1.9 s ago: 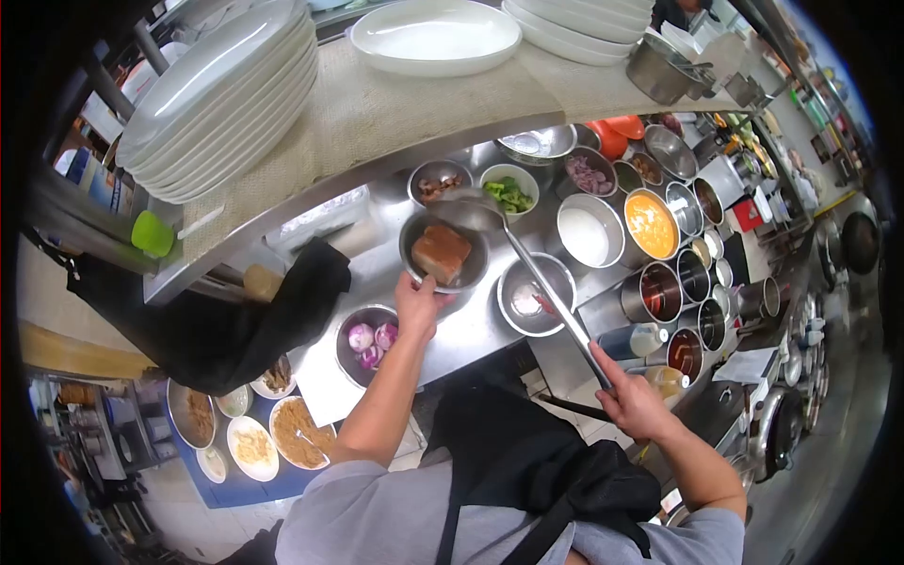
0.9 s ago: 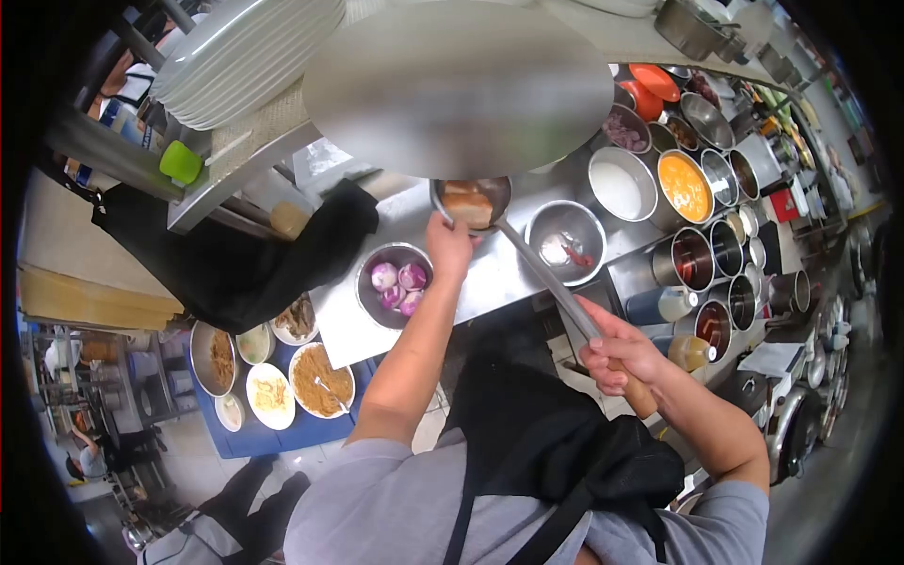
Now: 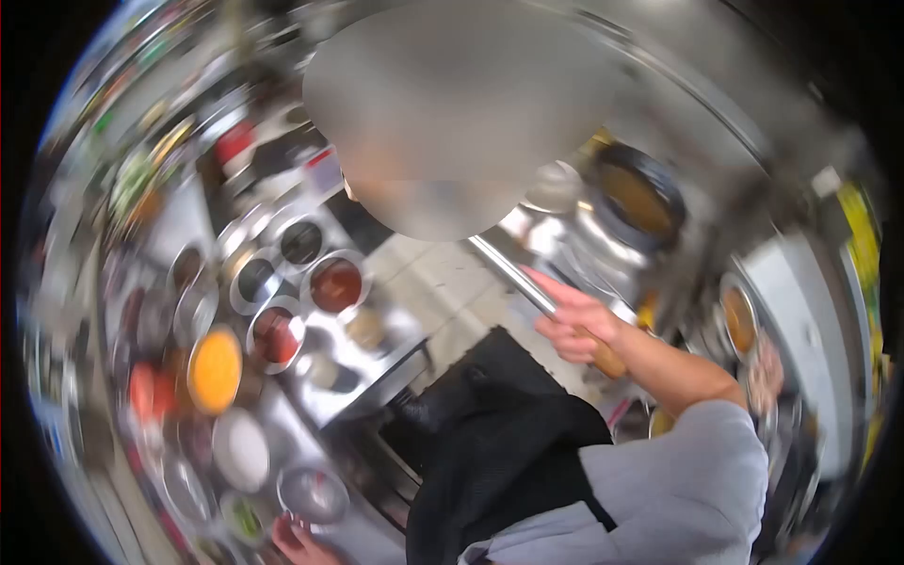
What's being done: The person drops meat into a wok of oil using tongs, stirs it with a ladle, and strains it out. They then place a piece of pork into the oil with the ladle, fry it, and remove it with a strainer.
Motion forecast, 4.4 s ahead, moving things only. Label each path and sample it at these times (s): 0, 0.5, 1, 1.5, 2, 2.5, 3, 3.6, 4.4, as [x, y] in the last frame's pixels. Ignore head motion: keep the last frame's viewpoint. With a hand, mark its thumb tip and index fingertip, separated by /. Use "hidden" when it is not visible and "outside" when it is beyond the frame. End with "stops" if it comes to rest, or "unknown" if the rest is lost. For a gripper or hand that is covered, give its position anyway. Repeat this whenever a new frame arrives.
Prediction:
long steel ladle: [501, 263] [671, 237] [682, 219] [681, 245] [689, 300] [654, 327] [662, 308] stops
block of pork belly: [535, 373] [654, 195] hidden hidden hidden hidden hidden [638, 197] [638, 197]
wire spider skimmer with wooden handle: hidden [493, 154] [493, 154] [493, 154] [493, 154] [493, 154] [487, 150] [542, 53] [622, 185]
fine mesh strainer with metal handle: hidden [557, 205] [557, 205] [557, 205] [557, 205] [557, 205] [552, 206] [555, 159] [700, 234]
left hand: [296, 526]/[281, 521] [430, 391]/[424, 378] [492, 354]/[488, 342] [472, 349]/[473, 335] [494, 297]/[493, 287] [483, 207]/[472, 210] [487, 159]/[491, 166] [509, 108]/[512, 90] [589, 202]/[605, 188]
right hand: [559, 314]/[525, 277] [673, 255]/[677, 243] [691, 259]/[691, 229] [689, 305]/[695, 273] [664, 338]/[687, 314] [638, 368]/[653, 347] [580, 284]/[597, 273] [567, 218]/[566, 200] [671, 311]/[686, 289]

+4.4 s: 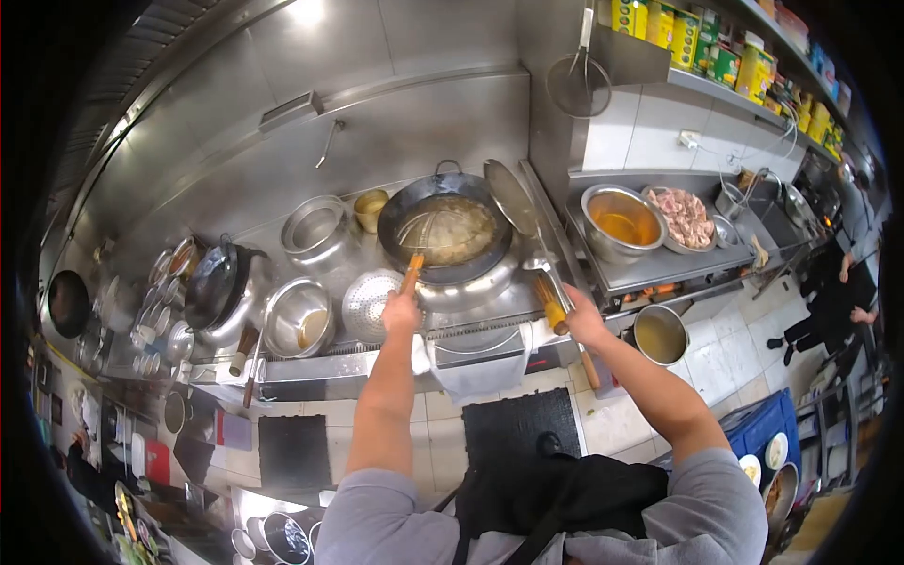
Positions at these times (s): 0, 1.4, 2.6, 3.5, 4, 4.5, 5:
left hand: [413, 305]/[411, 276] [536, 559]/[521, 562] outside outside outside outside unknown
right hand: [569, 313]/[562, 281] [522, 382]/[511, 372] [494, 528]/[488, 514] [566, 506]/[574, 502] [569, 501]/[568, 498] [560, 557]/[556, 549] outside

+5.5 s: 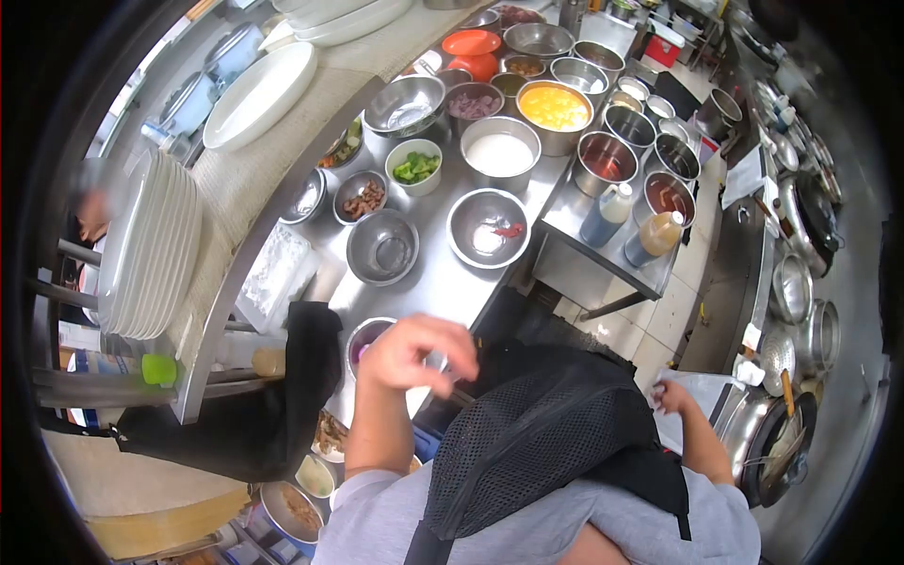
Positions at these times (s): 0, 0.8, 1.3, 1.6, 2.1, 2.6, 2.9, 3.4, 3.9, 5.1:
fine mesh strainer with metal handle: hidden [779, 458] [779, 458] [788, 458] [806, 499] [809, 519] [796, 487] [788, 497] [789, 500] [802, 479]
left hand: [455, 385]/[470, 367] [511, 232]/[493, 220] [508, 226]/[489, 220] [591, 216]/[575, 202] [810, 422]/[811, 415] [785, 398]/[797, 397] [790, 378]/[798, 383] [784, 382]/[786, 379] [795, 385]/[803, 388] [781, 373]/[796, 370]
right hand: [652, 394]/[652, 389] [647, 428]/[647, 424] [736, 469]/[745, 473] [760, 453]/[760, 465] [758, 519]/[768, 521] [768, 520]/[773, 524] [761, 492]/[762, 493] [751, 499]/[755, 504] [752, 508]/[760, 511] [749, 525]/[769, 515]

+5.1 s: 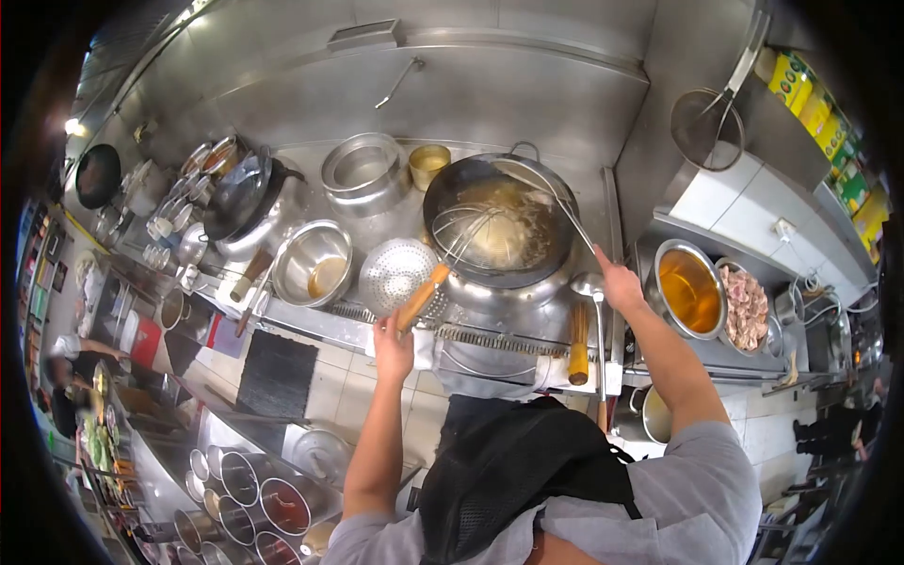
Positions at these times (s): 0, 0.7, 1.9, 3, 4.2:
fine mesh strainer with metal handle: [540, 186] [582, 192] [592, 209] [538, 197] [563, 195]
white towel: [487, 376] [487, 376] [465, 401] [486, 417] [491, 399]
left hand: [406, 336]/[395, 309] [438, 405]/[424, 391] [421, 440]/[413, 437] [497, 494]/[495, 496] [394, 477]/[390, 474]
right hand: [615, 283]/[599, 246] [624, 305]/[625, 274] [596, 344]/[607, 316] [559, 271]/[557, 254] [598, 297]/[595, 269]

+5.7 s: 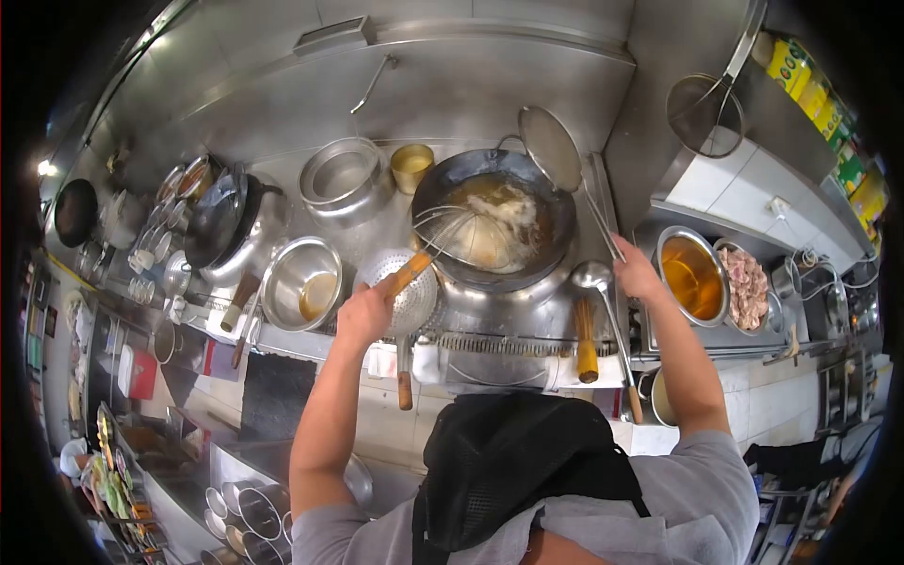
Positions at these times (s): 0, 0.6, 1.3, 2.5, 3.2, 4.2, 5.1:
long steel ladle: [614, 332] [614, 332] [613, 336] [498, 251] [456, 262] [459, 258] outside
wire spider skimmer with wooden handle: [441, 244] [447, 259] stops
fine mesh strainer with metal handle: [561, 165] [541, 201] [511, 205] [446, 231] [413, 227] [300, 294] [300, 294]
small piece of meat: hidden [525, 188] [507, 181] [423, 213] [415, 208] [400, 217] outside
left hand: [389, 299]/[392, 276] [409, 326]/[409, 306] [510, 297]/[508, 292] [444, 318]/[444, 304] [411, 309]/[412, 299] [316, 387]/[314, 389] outside
right hand: [617, 263]/[611, 237] [574, 284]/[572, 266] [622, 393]/[634, 382] [533, 332]/[528, 291] [498, 333]/[495, 302] [528, 302]/[513, 283] outside

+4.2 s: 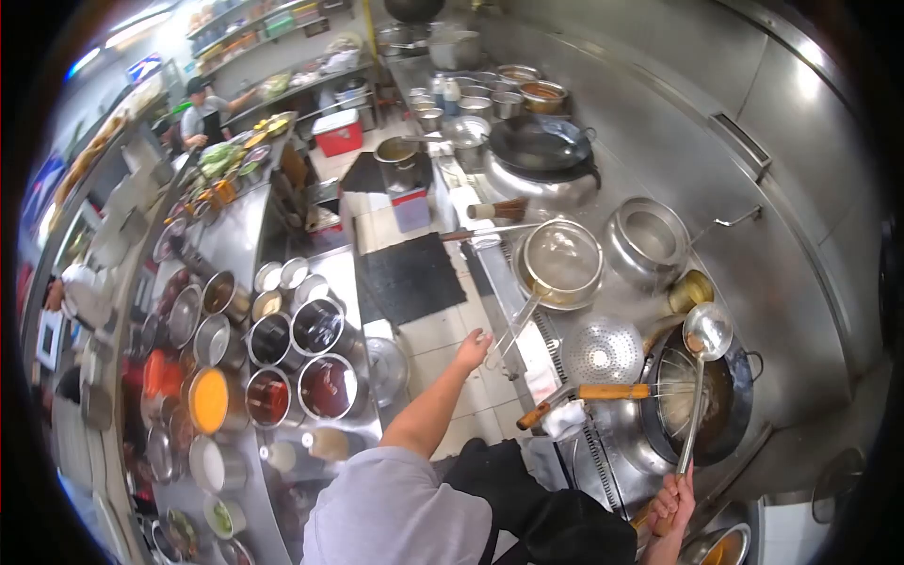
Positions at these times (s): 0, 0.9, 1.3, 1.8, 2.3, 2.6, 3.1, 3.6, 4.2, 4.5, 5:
long steel ladle: [695, 410] outside outside outside outside [682, 559] [676, 546] [652, 536] [736, 543] stops
wire spider skimmer with wooden handle: [657, 391] [657, 391] [657, 391] [657, 391] [657, 391] [657, 391] [657, 391] [657, 391] [657, 391] [664, 392] [679, 374]
fine mesh strainer with metal handle: [555, 271] [555, 271] [555, 271] [555, 271] [555, 271] [555, 271] [555, 271] [557, 272] [785, 376] [754, 462] [724, 445]
small piece of meat: [696, 342] [236, 534] outside hidden hidden hidden hidden hidden hidden hidden hidden
left hand: [491, 337]/[482, 332] outside outside outside outside/[360, 562] [391, 551]/[407, 540] [560, 420]/[562, 411] [527, 339]/[522, 335] [668, 440]/[688, 416] [612, 409]/[633, 387] [652, 411]/[653, 402]
right hand: [686, 478]/[689, 456] outside/[363, 559] outside outside outside outside/[651, 563] outside [601, 562]/[618, 559] [707, 476]/[715, 460] [685, 528]/[694, 518] [670, 527]/[694, 508]

